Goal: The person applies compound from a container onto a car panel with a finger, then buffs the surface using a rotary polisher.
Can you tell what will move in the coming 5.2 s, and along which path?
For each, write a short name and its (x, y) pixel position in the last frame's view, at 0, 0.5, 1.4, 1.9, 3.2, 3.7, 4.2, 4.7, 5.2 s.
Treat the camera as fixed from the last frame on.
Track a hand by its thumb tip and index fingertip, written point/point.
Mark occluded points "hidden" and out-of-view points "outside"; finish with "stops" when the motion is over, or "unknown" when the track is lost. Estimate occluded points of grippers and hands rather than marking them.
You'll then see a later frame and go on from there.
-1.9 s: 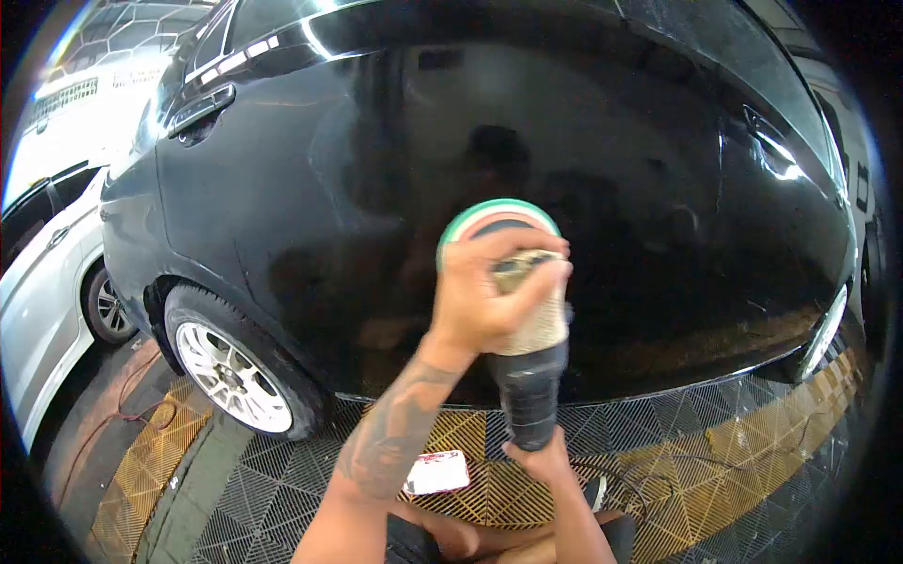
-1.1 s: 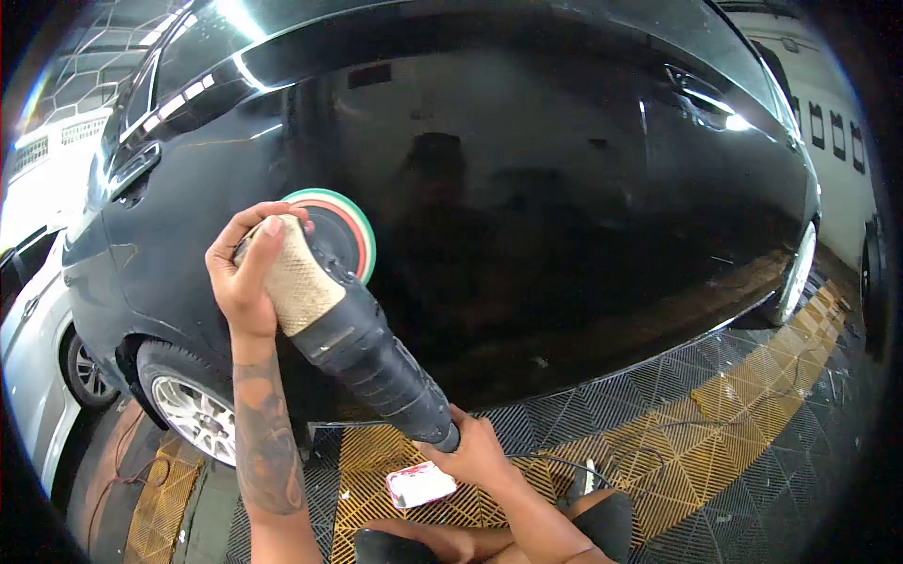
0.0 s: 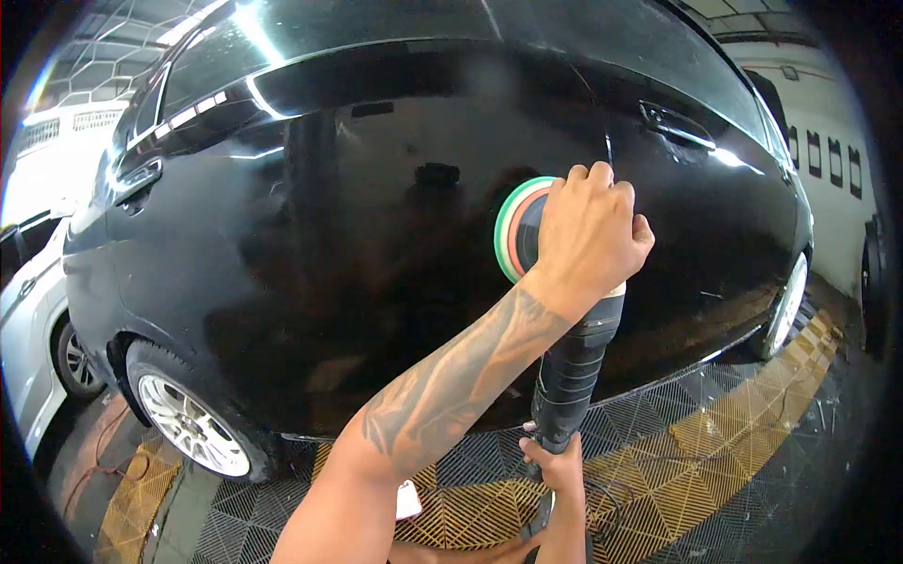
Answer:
black rotary polisher with green pad: (581, 307) (418, 268) (257, 294) (294, 291) (517, 282) (522, 253) (355, 239) (269, 244) (231, 249)
left hand: (636, 222)/(617, 208) (439, 138)/(409, 137) (232, 172)/(224, 177) (279, 165)/(263, 169) (564, 157)/(527, 146) (566, 129)/(531, 120) (371, 90)/(344, 94) (263, 109)/(247, 115) (210, 128)/(202, 135)
right hand: (521, 444)/(535, 428) (437, 429)/(450, 420) (312, 431)/(344, 399) (347, 433)/(373, 408) (493, 428)/(508, 419) (497, 419)/(508, 410) (391, 414)/(412, 386) (326, 407)/(351, 380) (295, 405)/(323, 368)

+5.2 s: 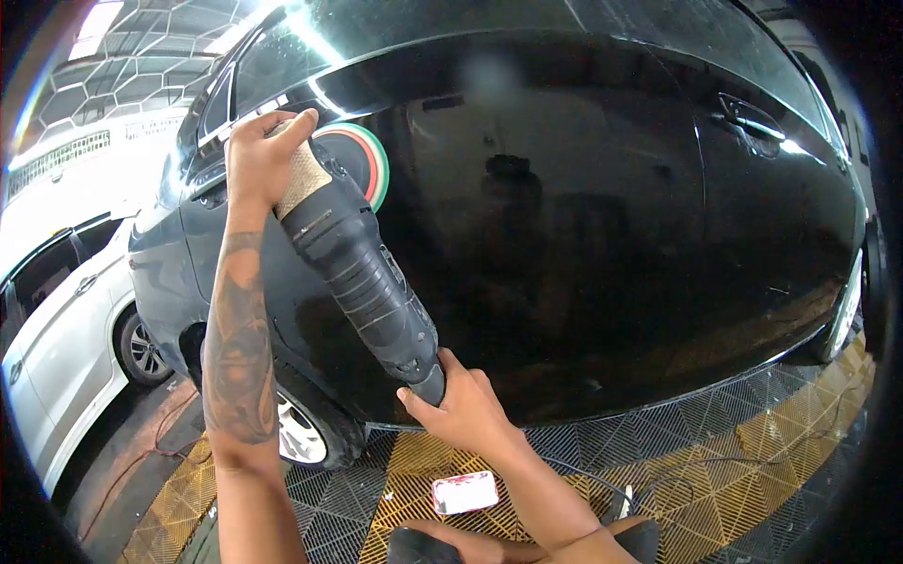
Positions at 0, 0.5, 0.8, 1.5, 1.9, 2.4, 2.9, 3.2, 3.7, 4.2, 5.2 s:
black rotary polisher with green pad: (343, 237) (430, 224) (502, 216) (574, 228) (464, 234) (369, 249) (364, 256) (419, 255) (527, 256) (628, 267) (629, 271)
left hand: (311, 115)/(299, 124) (425, 81)/(398, 89) (510, 74)/(474, 78) (600, 90)/(562, 86) (468, 90)/(442, 91) (349, 120)/(330, 127) (342, 133)/(325, 141) (411, 123)/(386, 130) (554, 115)/(514, 116) (673, 150)/(636, 139) (673, 157)/(635, 142)
right hand: (407, 394)/(432, 356) (474, 399)/(496, 364) (524, 400)/(538, 372) (564, 401)/(576, 383) (495, 405)/(511, 378) (429, 405)/(450, 377) (427, 410)/(451, 381) (466, 418)/(483, 391) (538, 420)/(549, 394) (599, 421)/(605, 401) (594, 421)/(601, 411)

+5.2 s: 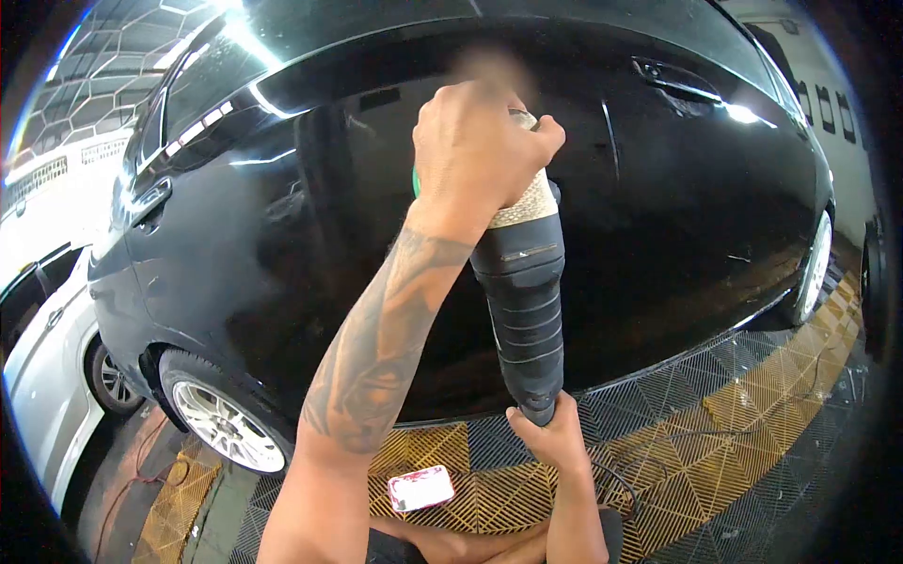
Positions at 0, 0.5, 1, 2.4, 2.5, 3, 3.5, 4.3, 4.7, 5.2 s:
black rotary polisher with green pad: (518, 254) (343, 262) (257, 279) (495, 243) (533, 242) (511, 226) (313, 236) (245, 290) (320, 276) (485, 257)
left hand: (550, 124)/(509, 117) (321, 134)/(304, 136) (220, 178)/(214, 182) (527, 105)/(484, 102) (568, 110)/(527, 103) (532, 88)/(495, 83) (296, 99)/(282, 107) (206, 189)/(200, 195) (295, 150)/(281, 159) (511, 118)/(471, 115)
right hand: (511, 412)/(522, 401) (410, 413)/(423, 385) (343, 412)/(359, 381) (504, 408)/(514, 385) (525, 405)/(536, 387) (513, 397)/(526, 384) (383, 396)/(402, 378) (331, 416)/(349, 385) (391, 422)/(407, 396) (493, 418)/(505, 399)

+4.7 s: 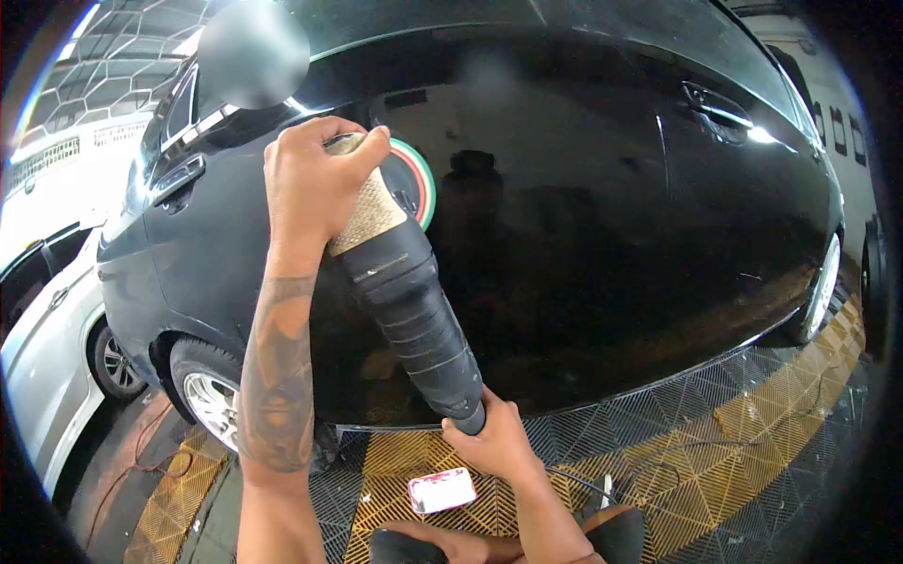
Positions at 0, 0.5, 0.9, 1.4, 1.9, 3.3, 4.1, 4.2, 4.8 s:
black rotary polisher with green pad: (392, 268) (561, 260) (666, 259) (582, 255) (435, 265) (517, 295) (634, 292) (614, 291) (418, 293)
left hand: (382, 131)/(358, 140) (601, 132)/(559, 123) (709, 165)/(683, 152) (625, 138)/(590, 128) (439, 125)/(407, 126) (550, 176)/(516, 167) (684, 201)/(662, 189) (664, 193)/(640, 181) (419, 164)/(389, 158)
right hand: (447, 423)/(460, 396) (547, 418)/(555, 399) (611, 405)/(619, 401) (554, 413)/(563, 403) (466, 416)/(479, 396) (520, 432)/(528, 408) (581, 424)/(588, 415) (571, 423)/(578, 415) (460, 424)/(470, 400)

